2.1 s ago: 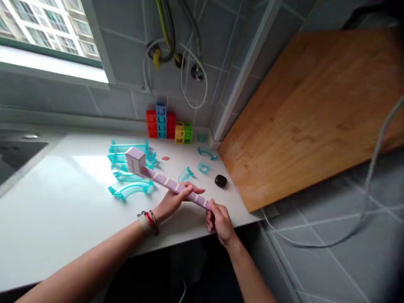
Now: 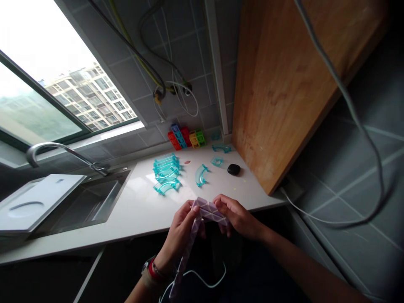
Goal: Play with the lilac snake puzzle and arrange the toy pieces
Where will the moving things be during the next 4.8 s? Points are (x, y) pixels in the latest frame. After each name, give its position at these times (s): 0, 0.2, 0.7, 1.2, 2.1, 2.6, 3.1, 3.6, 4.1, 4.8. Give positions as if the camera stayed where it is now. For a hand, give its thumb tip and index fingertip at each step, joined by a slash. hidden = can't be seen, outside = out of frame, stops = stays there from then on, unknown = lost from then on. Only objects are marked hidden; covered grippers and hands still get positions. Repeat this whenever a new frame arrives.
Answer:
lilac snake puzzle: (197, 224) (191, 221) (213, 240) (211, 243) (200, 232) (206, 221) (206, 218) (196, 227) (214, 214) (199, 234)
left hand: (199, 207)/(203, 212) (189, 202)/(196, 204) (212, 224)/(210, 206) (207, 230)/(211, 214) (195, 234)/(205, 228) (188, 217)/(194, 207) (213, 216)/(215, 210) (193, 201)/(203, 201) (212, 223)/(213, 230) (206, 210)/(218, 236)
right hand: (215, 203)/(213, 211) (209, 214)/(209, 215) (216, 208)/(215, 220) (208, 221)/(215, 230) (204, 221)/(202, 239) (208, 210)/(207, 230) (209, 208)/(216, 220) (205, 226)/(214, 232) (216, 222)/(219, 219) (221, 215)/(219, 209)

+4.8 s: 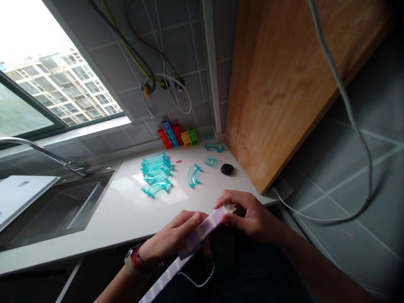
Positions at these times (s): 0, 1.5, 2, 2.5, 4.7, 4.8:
lilac snake puzzle: (194, 242) (215, 225) (224, 243) (197, 246) (187, 241) (145, 231)
left hand: (202, 214)/(214, 241) (214, 226)/(221, 222) (203, 241)/(201, 274) (175, 218)/(198, 248) (173, 240)/(196, 257) (138, 226)/(158, 225)

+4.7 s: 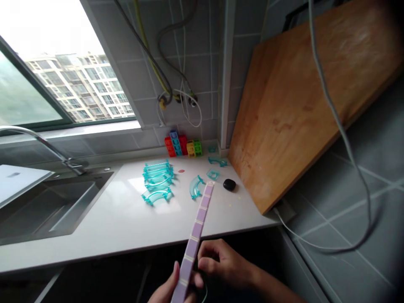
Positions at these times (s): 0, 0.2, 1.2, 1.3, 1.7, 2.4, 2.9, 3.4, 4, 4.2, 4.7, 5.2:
lilac snake puzzle: (189, 257) (150, 240) (121, 195) (120, 194) (122, 193) (127, 190) (126, 191) (126, 194) (118, 191) (117, 196) stops
teal curved track piece: (195, 187) (195, 187) (195, 187) (195, 187) (195, 187) (195, 187) (195, 187) (195, 187) (195, 187) (195, 187) (196, 185) (184, 198)
left hand: (176, 254)/(197, 276) (141, 235)/(159, 237) (125, 189)/(121, 184) (127, 189)/(123, 183) unknown
right hand: (200, 276)/(202, 274) (195, 267)/(204, 271) (229, 212)/(231, 218) (229, 212)/(231, 219) (228, 214)/(230, 217) (223, 213)/(228, 217) (221, 210)/(228, 219) (227, 211)/(231, 219) (224, 208)/(229, 218) (219, 188)/(220, 199) (219, 166)/(219, 164) (220, 165)/(221, 162)

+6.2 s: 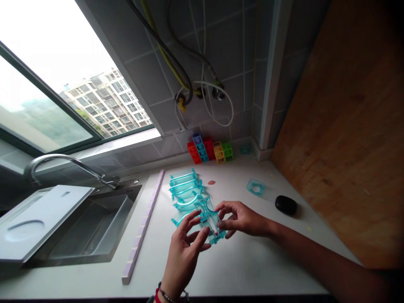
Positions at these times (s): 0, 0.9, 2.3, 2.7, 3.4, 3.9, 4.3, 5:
teal curved track piece: (207, 222) (207, 232) (205, 246) (205, 246) (199, 233) (188, 228) (191, 232) (194, 238)
teal curved track piece: (213, 221) (213, 230) (204, 244) (204, 244) (197, 233) (186, 231) hidden hidden
teal square ring piece: (256, 188) (256, 188) (242, 147) (244, 148) stops
left hand: (208, 227)/(200, 212) (204, 238)/(196, 222) unknown
right hand: (219, 228)/(214, 215) (215, 238)/(211, 227) (236, 149)/(236, 146) (240, 150)/(241, 146) (183, 270)/(172, 246) (178, 255)/(173, 241) (181, 252)/(176, 241) (180, 254)/(173, 240)

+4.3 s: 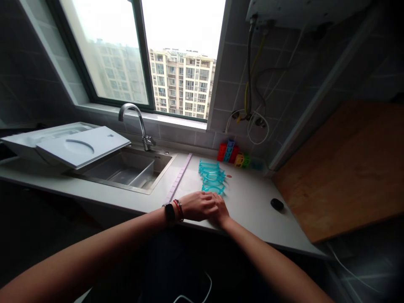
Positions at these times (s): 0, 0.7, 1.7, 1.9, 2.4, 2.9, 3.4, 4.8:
teal curved track piece: (202, 202) (203, 207) (210, 208) (209, 208) (205, 208) (211, 201) (247, 179) (255, 177)
left hand: (213, 210)/(212, 212) (207, 211)/(217, 204) (206, 211)/(207, 203) (207, 211)/(207, 202) (204, 210)/(206, 204) (216, 204)/(212, 196) (255, 184)/(249, 179) (258, 178)/(254, 177)
right hand: (205, 204)/(202, 197) (204, 205)/(202, 195) (264, 176)/(266, 174) (265, 175)/(269, 175) (271, 213)/(269, 220) (267, 216)/(264, 220) stops

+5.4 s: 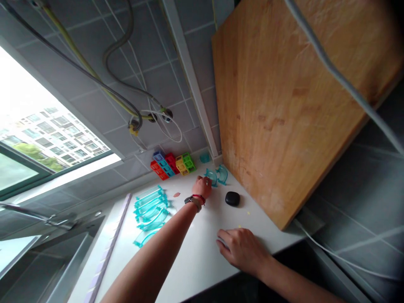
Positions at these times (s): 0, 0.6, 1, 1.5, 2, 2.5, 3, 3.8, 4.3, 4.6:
teal curved track piece: (148, 237) (148, 237) (148, 237) (148, 239) (171, 182) (170, 197) (182, 178) (198, 185) (184, 190) (184, 190)
teal curved track piece: (148, 239) (148, 239) (148, 239) (149, 240) (172, 182) (166, 200) (156, 199) (167, 202) (168, 209) (169, 206)
left hand: (213, 182)/(210, 180) (211, 194)/(210, 186) (195, 234)/(198, 232) (216, 274)/(208, 265) (174, 213)/(174, 223) (168, 206)/(167, 199) (161, 204)/(162, 206) (167, 205)/(168, 206) (168, 205)/(171, 206) (163, 204)/(167, 204)
right hand: (220, 242)/(223, 245) (222, 243)/(221, 244) (210, 228)/(211, 228) (158, 240)/(159, 229) (181, 192)/(181, 193) (176, 206)/(177, 203) (187, 186)/(195, 181) (199, 192)/(204, 188) (174, 222)/(171, 207) (181, 216)/(178, 210)

